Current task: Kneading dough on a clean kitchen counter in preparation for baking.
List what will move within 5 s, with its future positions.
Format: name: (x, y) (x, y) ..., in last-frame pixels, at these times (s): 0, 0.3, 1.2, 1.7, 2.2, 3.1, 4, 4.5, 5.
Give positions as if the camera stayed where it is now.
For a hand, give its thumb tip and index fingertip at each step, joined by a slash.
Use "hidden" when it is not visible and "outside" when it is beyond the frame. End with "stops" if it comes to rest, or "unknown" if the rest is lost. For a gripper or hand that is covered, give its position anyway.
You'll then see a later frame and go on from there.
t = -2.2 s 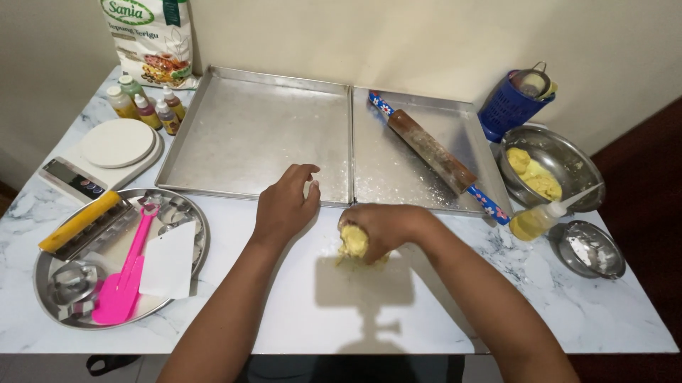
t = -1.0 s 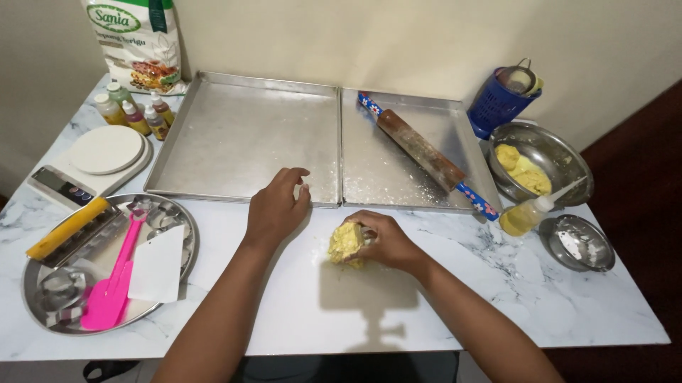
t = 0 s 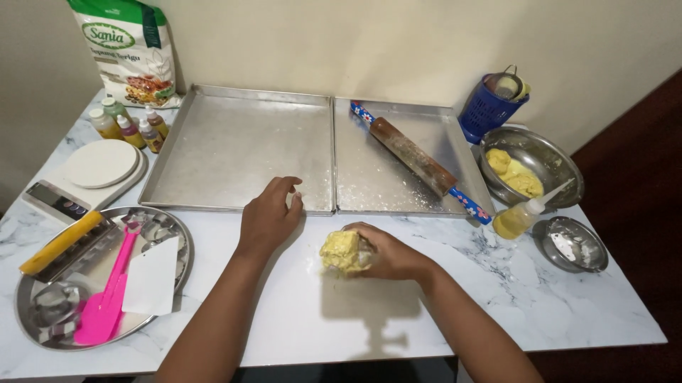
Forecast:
lump of yellow dough: (342, 251) (342, 251) (340, 253) (339, 252) (341, 252) (337, 256) (353, 260) (341, 264) (340, 260)
right hand: (344, 272)/(337, 236) (350, 252)/(358, 246) (350, 254)/(355, 240) (349, 252)/(353, 236) (364, 237)/(356, 225) (358, 264)/(332, 241) (374, 269)/(350, 246) (354, 268)/(344, 255) (359, 267)/(355, 251)

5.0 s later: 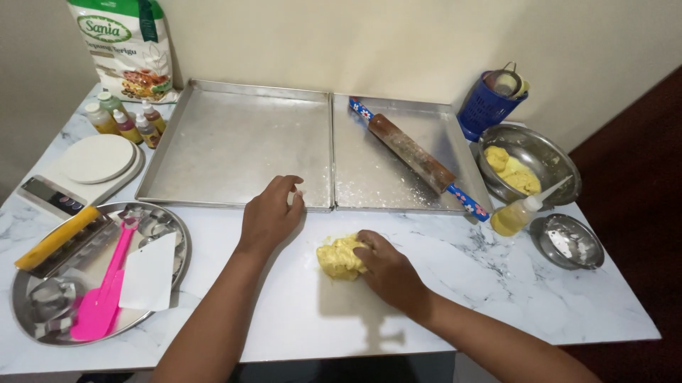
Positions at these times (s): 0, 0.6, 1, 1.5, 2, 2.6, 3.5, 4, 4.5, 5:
lump of yellow dough: (341, 259) (347, 257) (349, 259) (349, 259) (347, 259) (350, 260) (332, 248) (324, 254) (330, 251) (328, 248)
right hand: (360, 265)/(356, 250) (373, 262)/(351, 227) (375, 270)/(353, 243) (369, 272)/(360, 242) (372, 264)/(360, 249) (365, 270)/(361, 252) (339, 249)/(338, 235) (339, 242)/(329, 229) (347, 249)/(335, 219) (334, 261)/(337, 232)

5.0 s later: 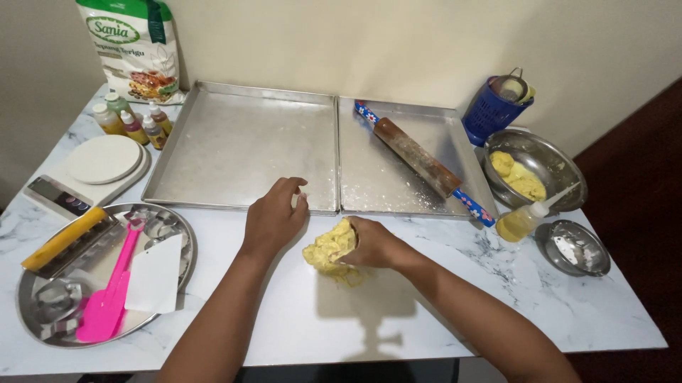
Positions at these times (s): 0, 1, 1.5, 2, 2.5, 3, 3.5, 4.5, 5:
left hand: (303, 196)/(302, 183) (306, 196)/(305, 185) (305, 197)/(304, 185) (309, 203)/(308, 190) (326, 208)/(322, 193) (304, 221)/(295, 215) (309, 219)/(303, 212) (319, 207)/(317, 193) (313, 197)/(313, 185)
right hand: (337, 263)/(340, 233) (348, 251)/(341, 242) (358, 252)/(349, 223) (388, 256)/(374, 236) (569, 246)/(561, 226) (570, 254)/(555, 234) (562, 248)/(554, 239) (521, 240)/(510, 226) (379, 254)/(358, 246)

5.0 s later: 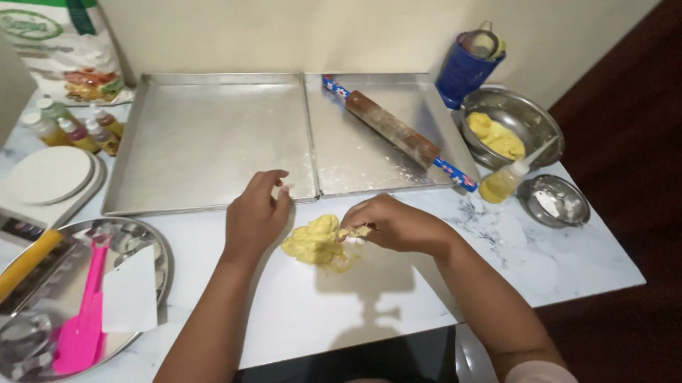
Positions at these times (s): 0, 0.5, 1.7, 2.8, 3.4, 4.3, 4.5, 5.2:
lump of yellow dough: (314, 242) (314, 242) (313, 240) (308, 249) (341, 227) (340, 244) (336, 247) (344, 253)
left hand: (287, 188)/(285, 175) (284, 190)/(283, 175) (278, 187)/(276, 173) (268, 182)/(267, 167) stops
right hand: (363, 240)/(340, 235) (358, 244)/(331, 235) (327, 235)/(314, 212) (323, 263)/(288, 239) (351, 242)/(327, 219) (357, 235)/(336, 236) (344, 242)/(334, 231) (364, 257)/(330, 242)

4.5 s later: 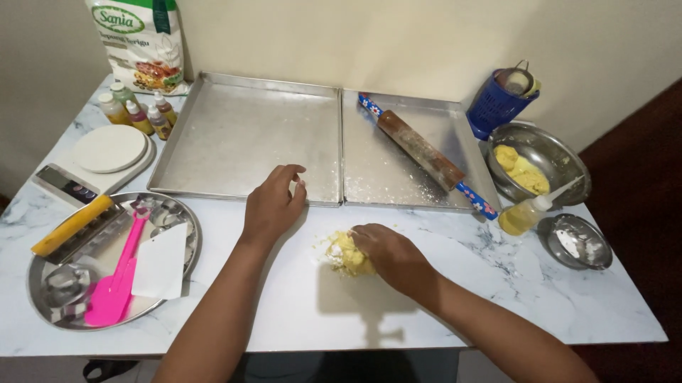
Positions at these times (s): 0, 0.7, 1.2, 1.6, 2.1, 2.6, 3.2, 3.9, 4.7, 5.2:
lump of yellow dough: (352, 253) (359, 260) (354, 269) (350, 266) (348, 249) (356, 242) (350, 243) (344, 248) (341, 260) (388, 241)
right hand: (362, 246)/(354, 235) (379, 263)/(348, 245) (376, 284)/(354, 257) (365, 280)/(351, 256) (363, 259)/(360, 236) (367, 266)/(357, 223) (368, 261)/(359, 238) (374, 254)/(357, 234) (345, 257)/(331, 247) (401, 244)/(384, 222)

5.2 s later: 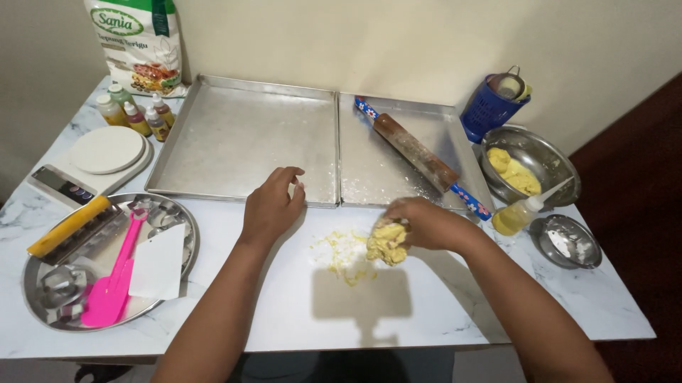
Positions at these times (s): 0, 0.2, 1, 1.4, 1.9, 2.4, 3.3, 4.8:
lump of yellow dough: (387, 243) (392, 246) (373, 244) (382, 244) (383, 247) (376, 249) (387, 249) (380, 216)
right hand: (400, 245)/(382, 224) (407, 244)/(395, 233) (393, 244)/(379, 230) (396, 232)/(376, 220) (397, 258)/(386, 242) (401, 249)/(386, 240) (404, 234)/(390, 213) (386, 228)/(385, 202)

